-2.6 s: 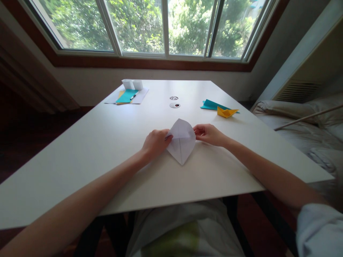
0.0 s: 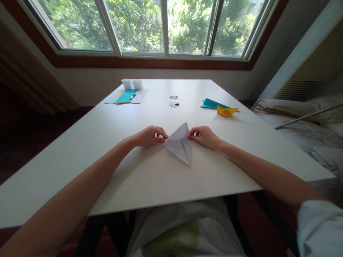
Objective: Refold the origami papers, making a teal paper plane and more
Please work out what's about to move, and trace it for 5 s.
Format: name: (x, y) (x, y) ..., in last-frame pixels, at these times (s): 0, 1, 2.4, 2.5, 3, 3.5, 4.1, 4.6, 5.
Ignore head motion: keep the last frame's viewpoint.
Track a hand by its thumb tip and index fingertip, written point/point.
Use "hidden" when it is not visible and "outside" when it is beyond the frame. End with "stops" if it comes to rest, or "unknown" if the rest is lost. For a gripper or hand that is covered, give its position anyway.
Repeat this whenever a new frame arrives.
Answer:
left hand: (167, 141)/(168, 141) (172, 139)/(169, 139) (174, 137)/(174, 134) (174, 137)/(175, 136) (177, 143)/(177, 137) (178, 157)/(176, 131) (181, 160)/(186, 147) (180, 181)/(190, 158) (177, 192)/(190, 161)
right hand: (189, 138)/(189, 138) (189, 137)/(189, 138) (187, 138)/(187, 130) (187, 138)/(186, 134) (185, 142)/(182, 138) (185, 156)/(180, 133) (187, 149)/(183, 134) (185, 150)/(175, 139) (184, 143)/(177, 134)

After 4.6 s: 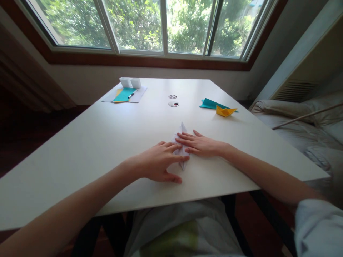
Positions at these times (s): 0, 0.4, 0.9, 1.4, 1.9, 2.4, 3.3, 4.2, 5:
white folded origami paper: (183, 146) (182, 145) (184, 143) (185, 141) (186, 137) (185, 135) (185, 135) (185, 143) (185, 138)
left hand: (180, 183)/(190, 159) (177, 195)/(190, 162) (178, 196)/(192, 163) (182, 184)/(188, 159) (180, 173)/(181, 158) (180, 155)/(178, 153) (173, 141)/(171, 146) (180, 135)/(180, 134) (179, 147)/(183, 147)
right hand: (185, 150)/(175, 140) (184, 143)/(177, 134) (188, 135)/(181, 133) (190, 132)/(184, 127) (194, 131)/(191, 123) (192, 134)/(191, 125) (193, 140)/(189, 124) (187, 134)/(186, 123) (192, 135)/(188, 133)

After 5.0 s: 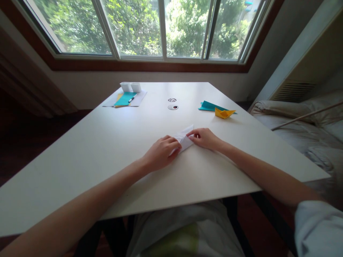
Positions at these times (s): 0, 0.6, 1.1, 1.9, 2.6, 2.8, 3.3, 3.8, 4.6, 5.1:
left hand: (178, 149)/(182, 149) (179, 154)/(184, 151) (179, 154)/(182, 145) (172, 149)/(172, 151) (177, 150)/(178, 143) (182, 158)/(180, 141) (173, 153)/(174, 145) (170, 149)/(172, 145) (171, 152)/(171, 146) (170, 145)/(171, 142)
right hand: (191, 137)/(186, 135) (190, 138)/(185, 139) (191, 141)/(194, 149) (191, 147)/(184, 144) (186, 150)/(184, 141) (185, 157)/(183, 141) (192, 154)/(184, 141) (192, 152)/(184, 141) (191, 146)/(189, 147) (188, 138)/(188, 140)

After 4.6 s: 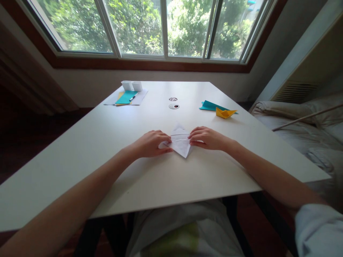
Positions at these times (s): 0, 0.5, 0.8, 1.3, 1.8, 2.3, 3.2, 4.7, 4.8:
left hand: (172, 150)/(172, 145) (171, 144)/(172, 140) (169, 141)/(173, 138) (168, 141)/(175, 135) (172, 134)/(171, 140) (175, 135)/(168, 143) (172, 136)/(167, 143) (174, 138)/(169, 144) (176, 139)/(169, 144)
right hand: (192, 145)/(190, 145) (190, 137)/(189, 138) (188, 144)/(184, 137) (191, 138)/(183, 135) (189, 134)/(188, 137) (188, 129)/(193, 137) (197, 137)/(194, 138) (189, 140)/(192, 140) (189, 140)/(192, 140)

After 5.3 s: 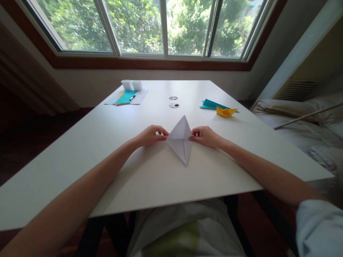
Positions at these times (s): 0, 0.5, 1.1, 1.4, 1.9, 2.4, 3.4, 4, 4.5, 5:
left hand: (168, 139)/(168, 138) (169, 143)/(170, 142) (172, 142)/(172, 140) (175, 141)/(172, 141) (173, 139)/(171, 141) (174, 138)/(175, 137) (182, 151)/(179, 132) (185, 156)/(179, 136) (185, 165)/(179, 135) (180, 147)/(181, 141)
right hand: (190, 139)/(193, 139) (189, 139)/(192, 140) (190, 139)/(192, 139) (189, 139)/(192, 139) (190, 140)/(192, 140) (188, 137)/(190, 139) (185, 152)/(181, 133) (185, 157)/(180, 138) (187, 168)/(180, 137) (190, 146)/(182, 144)

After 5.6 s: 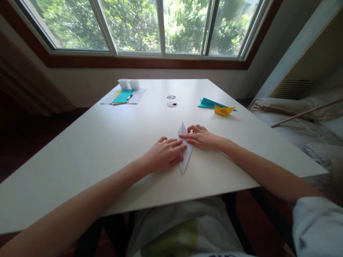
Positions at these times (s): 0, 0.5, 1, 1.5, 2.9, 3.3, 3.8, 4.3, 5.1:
left hand: (182, 158)/(187, 148) (184, 159)/(188, 150) (183, 158)/(188, 150) (175, 144)/(178, 136) (175, 162)/(182, 151) (163, 151)/(174, 147) (176, 152)/(178, 148) (176, 151)/(181, 151) (176, 146)/(181, 146)
right hand: (187, 140)/(179, 136) (187, 133)/(182, 128) (189, 131)/(183, 123) (187, 142)/(181, 133) (187, 149)/(181, 139) (188, 151)/(182, 142) (187, 152)/(183, 144) (186, 153)/(185, 146) (185, 143)/(185, 142)

